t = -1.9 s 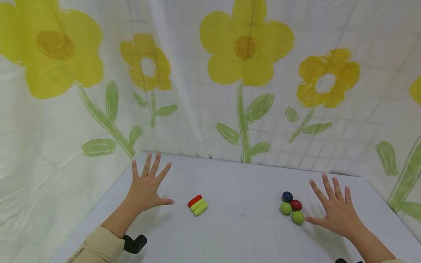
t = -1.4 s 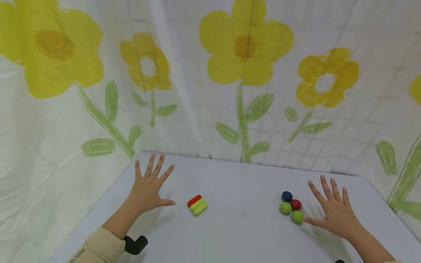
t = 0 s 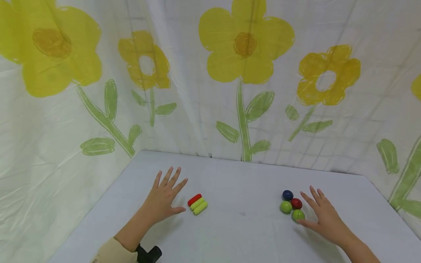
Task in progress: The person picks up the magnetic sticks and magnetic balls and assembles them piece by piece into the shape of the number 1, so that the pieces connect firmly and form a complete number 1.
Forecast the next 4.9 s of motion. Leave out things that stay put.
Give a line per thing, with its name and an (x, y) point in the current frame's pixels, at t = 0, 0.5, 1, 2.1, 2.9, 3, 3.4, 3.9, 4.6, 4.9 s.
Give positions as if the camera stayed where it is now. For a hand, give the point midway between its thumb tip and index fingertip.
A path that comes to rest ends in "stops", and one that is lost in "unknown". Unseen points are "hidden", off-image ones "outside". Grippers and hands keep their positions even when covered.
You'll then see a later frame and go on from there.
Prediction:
lime green magnetic stick: (201, 207) (201, 207) (201, 207) (202, 208) (204, 211) (205, 211) (211, 211) (219, 212) (231, 213) (239, 214)
left hand: (183, 195) (190, 201) (197, 208) (198, 211) (202, 214) (203, 214) (209, 213) (217, 214) (228, 214) (235, 215)
right hand: (297, 207) (299, 211) (301, 211) (297, 216) stops

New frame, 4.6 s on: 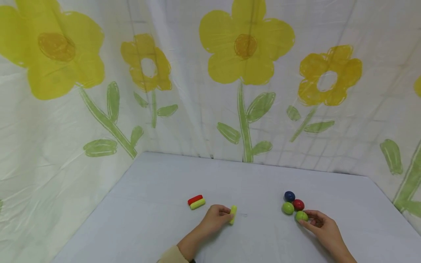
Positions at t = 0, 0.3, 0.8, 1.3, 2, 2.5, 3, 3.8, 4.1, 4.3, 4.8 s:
lime green magnetic stick: (233, 214) (240, 215) (245, 216) stops
green magnetic ball: (301, 217) (301, 218) (302, 218) (301, 219) (296, 218) (279, 217) (264, 206) (248, 199) (246, 201) stops
left hand: (230, 215) (237, 216) (241, 217) stops
right hand: (300, 217) (300, 217) (300, 217) (300, 219) (292, 219) (275, 217) (260, 206) (245, 199) (243, 200) stops

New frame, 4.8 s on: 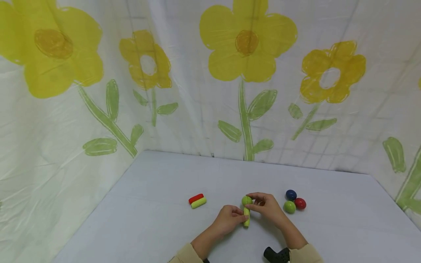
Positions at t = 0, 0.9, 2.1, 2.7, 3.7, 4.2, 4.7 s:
green magnetic ball: (289, 207) (289, 207) (289, 207) (289, 207) (288, 209) (286, 213) (284, 216)
right hand: (243, 201) (250, 196) (278, 202) (289, 205) (288, 209) (283, 213) (281, 216)

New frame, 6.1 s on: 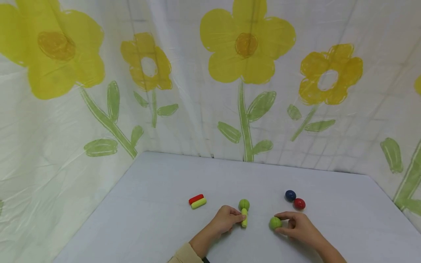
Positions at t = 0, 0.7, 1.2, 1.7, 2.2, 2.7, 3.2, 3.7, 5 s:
green magnetic ball: (275, 224) (256, 230) (246, 235) stops
left hand: (242, 219) (242, 219) (242, 218) (242, 219) (243, 218) (242, 218) (242, 219) (242, 218) (196, 205)
right hand: (272, 224) (253, 229) (244, 235) stops

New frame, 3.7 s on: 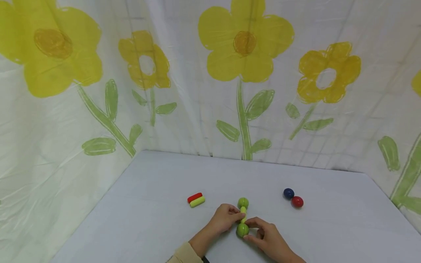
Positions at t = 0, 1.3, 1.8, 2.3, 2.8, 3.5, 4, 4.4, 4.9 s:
lime green magnetic stick: (243, 215) (243, 215) (243, 215) (243, 215) (243, 214) (243, 212) (244, 208) (244, 204) (244, 201)
lime green magnetic stick: (197, 202) (197, 201) (198, 202) (198, 202) (199, 203) (210, 210) (219, 218) (227, 224) (233, 226)
green magnetic ball: (243, 203) (243, 203) (243, 203) (243, 203) (244, 202) (243, 200) (243, 196) (243, 193) (244, 190)
green magnetic ball: (243, 230) (243, 231) (243, 230) (243, 230) (243, 229) (243, 226) (244, 221) (245, 218) (245, 214)
left hand: (241, 216) (194, 203) (195, 205) (195, 205) (195, 205) (208, 212) (218, 219) (226, 225) (232, 228)
right hand: (241, 230) (242, 231) (242, 230) (242, 230) (242, 230) (242, 227) (243, 222) (243, 218) (243, 214)

